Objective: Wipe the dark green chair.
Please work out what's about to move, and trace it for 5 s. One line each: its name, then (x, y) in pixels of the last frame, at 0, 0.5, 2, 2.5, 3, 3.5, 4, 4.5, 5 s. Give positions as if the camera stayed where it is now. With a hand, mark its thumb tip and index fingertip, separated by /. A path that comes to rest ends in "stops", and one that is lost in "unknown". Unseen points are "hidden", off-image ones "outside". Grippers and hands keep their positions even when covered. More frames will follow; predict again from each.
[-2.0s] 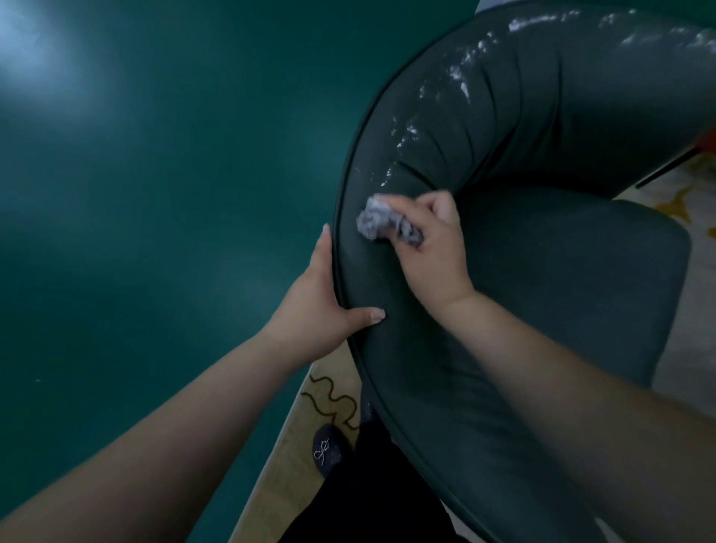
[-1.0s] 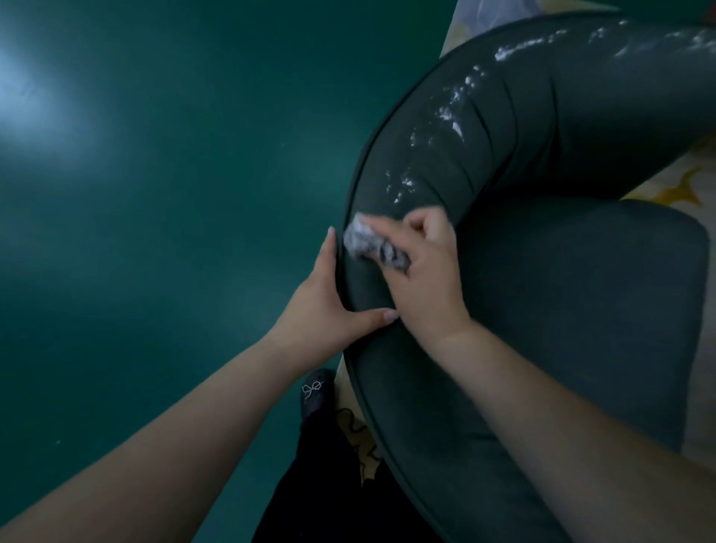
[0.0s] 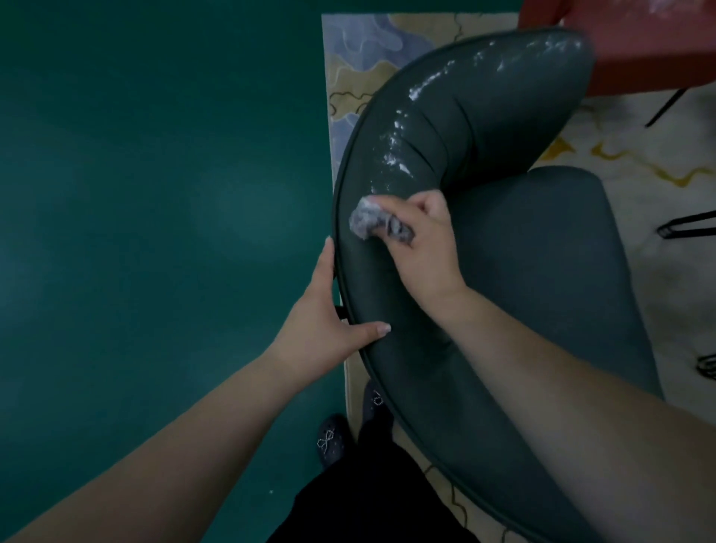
small gray cleaning cloth: (376, 221) (379, 180) (401, 166) (401, 146) (409, 115) (399, 154) (412, 158) (409, 146) (384, 138)
left hand: (385, 327)/(326, 237) (379, 276)/(331, 188) (368, 212)/(375, 132) (373, 208)/(365, 122) (366, 205)/(354, 124) (366, 202)/(357, 122) (367, 203)/(360, 123) (368, 202)/(357, 123) (357, 200)/(357, 128)
right hand: (377, 231)/(370, 197) (375, 192)/(372, 160) (395, 174)/(400, 145) (403, 149)/(409, 121) (408, 122)/(414, 94) (396, 162)/(403, 129) (411, 163)/(414, 137) (406, 151)/(408, 126) (384, 145)/(385, 114)

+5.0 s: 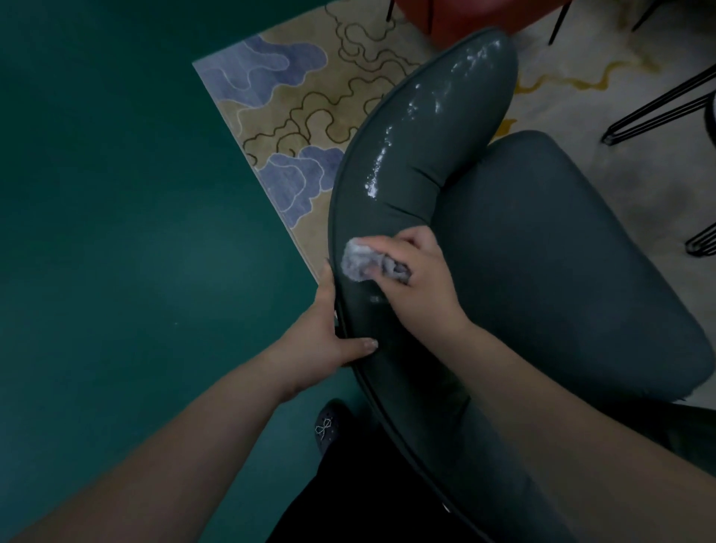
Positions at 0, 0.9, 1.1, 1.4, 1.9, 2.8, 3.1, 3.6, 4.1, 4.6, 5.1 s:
small gray cleaning cloth: (369, 262) (413, 295) (390, 223) (382, 206) (402, 142) (378, 184) (377, 180) (402, 200) (393, 207) (402, 210) (434, 207)
left hand: (373, 342)/(330, 254) (361, 278)/(352, 210) (360, 260)/(356, 189) (351, 222)/(365, 134) (352, 211)/(361, 129) (347, 198)/(362, 125) (347, 197)/(364, 125) (345, 195)/(369, 124) (363, 193)/(366, 123) (375, 193)/(368, 128) (402, 186)/(362, 142)
right hand: (371, 268)/(359, 239) (405, 302)/(405, 269) (386, 228)/(388, 197) (381, 212)/(387, 177) (397, 150)/(401, 118) (382, 194)/(378, 154) (377, 190)/(376, 151) (403, 205)/(403, 171) (392, 212)/(388, 179) (404, 214)/(405, 183) (432, 213)/(438, 185)

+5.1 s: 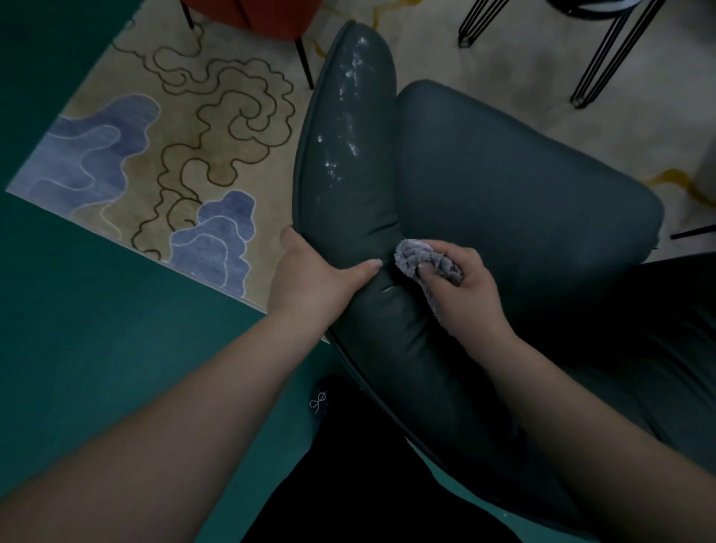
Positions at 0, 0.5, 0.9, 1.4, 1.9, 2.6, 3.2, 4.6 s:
small gray cleaning cloth: (423, 262) (419, 275) (411, 266) (414, 267) (406, 272) (393, 252) (409, 271) (342, 126)
left hand: (377, 258)/(299, 227) (363, 253)/(304, 236) (365, 254)/(304, 234) (353, 249)/(305, 237) (356, 249)/(306, 238) (355, 247)/(311, 225) (355, 250)/(309, 218) (333, 218)/(313, 142)
right hand: (420, 264)/(417, 244) (406, 280)/(409, 257) (403, 268)/(402, 250) (402, 272)/(403, 255) (390, 281)/(391, 260) (385, 257)/(384, 240) (391, 283)/(398, 266) (327, 132)/(339, 110)

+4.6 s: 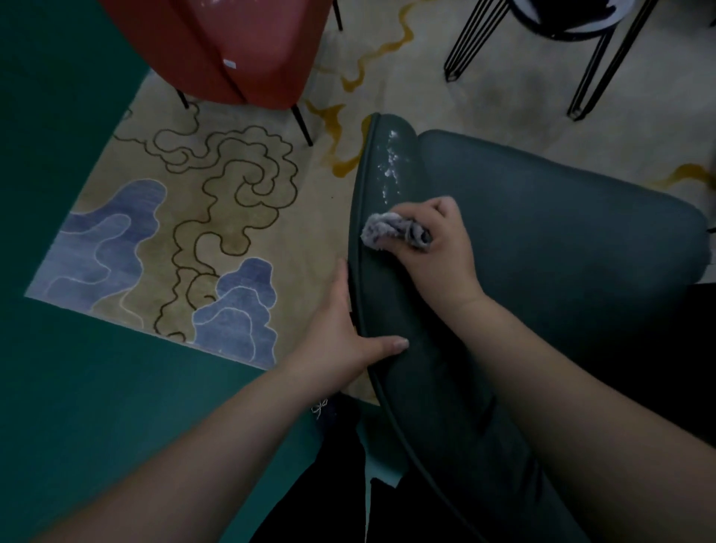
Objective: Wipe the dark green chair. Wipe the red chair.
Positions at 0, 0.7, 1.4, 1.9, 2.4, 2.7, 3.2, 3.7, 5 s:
small gray cleaning cloth: (392, 231) (440, 155) (392, 119) (383, 167) (406, 206) (410, 146) (415, 168) (479, 269) outside
left hand: (406, 341)/(365, 254) (376, 213)/(347, 189) (394, 218)/(349, 177) (414, 231)/(353, 191) (416, 235)/(357, 186) (420, 233)/(356, 188) (390, 211)/(353, 191) (378, 225)/(353, 201) outside
right hand: (377, 239)/(386, 215) (429, 147)/(438, 133) (384, 115)/(385, 101) (376, 175)/(370, 152) (399, 217)/(392, 193) (406, 148)/(401, 136) (409, 172)/(407, 158) (473, 275)/(461, 256) outside

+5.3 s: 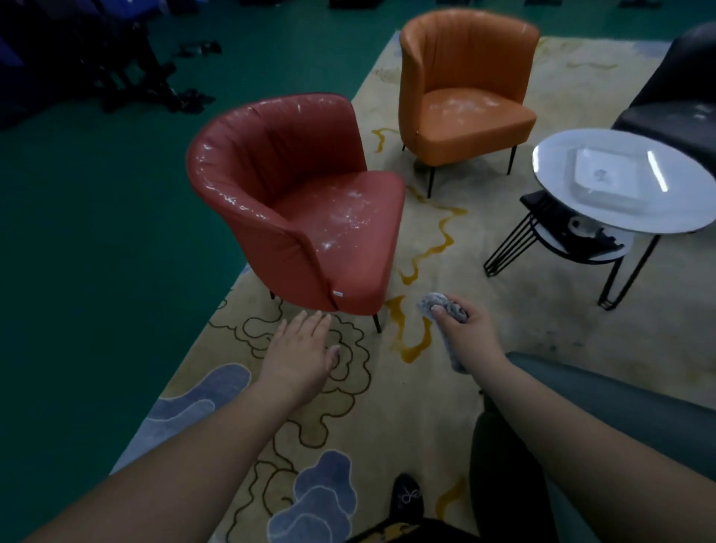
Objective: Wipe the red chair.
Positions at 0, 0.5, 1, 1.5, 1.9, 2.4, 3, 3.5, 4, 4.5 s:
small gray cleaning cloth: (442, 311) (433, 230) (430, 167) (420, 109) (381, 109) (344, 121) (329, 156) (315, 208) (302, 237) (307, 244)
left hand: (337, 339)/(326, 308) (345, 259)/(336, 241) (354, 196)/(347, 185) (372, 155)/(359, 151) (344, 148)/(327, 146) (316, 154)/(299, 156) (325, 187)/(311, 194) (329, 238)/(318, 247) (325, 247)/(314, 256) (327, 256)/(314, 264)
right hand: (433, 305)/(424, 299) (430, 223)/(422, 219) (428, 163)/(423, 157) (414, 109)/(410, 98) (375, 110)/(370, 97) (342, 122)/(337, 120) (317, 157)/(316, 162) (311, 209)/(299, 210) (308, 237)/(294, 239) (313, 243)/(301, 245)

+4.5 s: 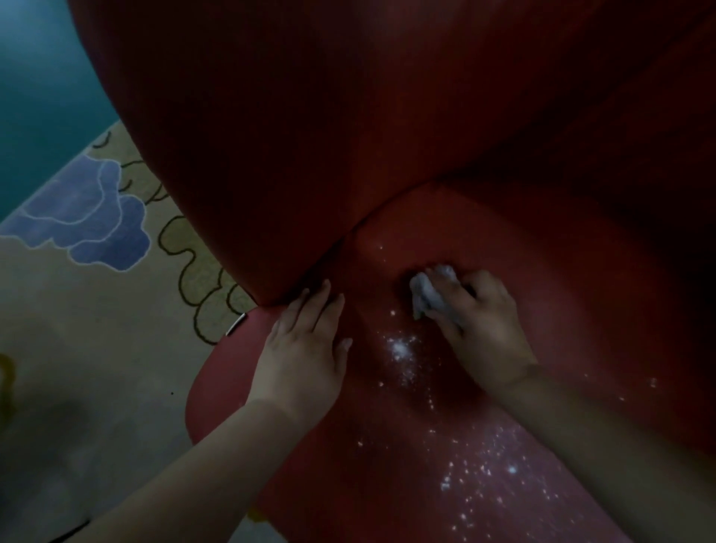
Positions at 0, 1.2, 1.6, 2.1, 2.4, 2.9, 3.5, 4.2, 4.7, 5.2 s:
small gray cleaning cloth: (432, 292) (386, 274) (398, 300) (375, 343) (407, 324) (408, 294) (344, 407) (390, 411) (350, 432) (384, 428)
left hand: (348, 333)/(339, 285) (330, 368)/(322, 318) (321, 388)/(316, 333) (318, 396)/(315, 342) (306, 402)/(301, 349) (289, 404)/(277, 352) (304, 414)/(296, 362) (315, 430)/(304, 369) (312, 433)/(306, 372) (327, 442)/(315, 381)
right hand: (430, 310)/(431, 272) (379, 286)/(391, 282) (380, 317)/(400, 314) (373, 356)/(374, 332) (406, 332)/(404, 314) (402, 301)/(405, 278) (350, 422)/(333, 384) (380, 418)/(389, 382) (327, 455)/(339, 416) (370, 433)/(383, 410)

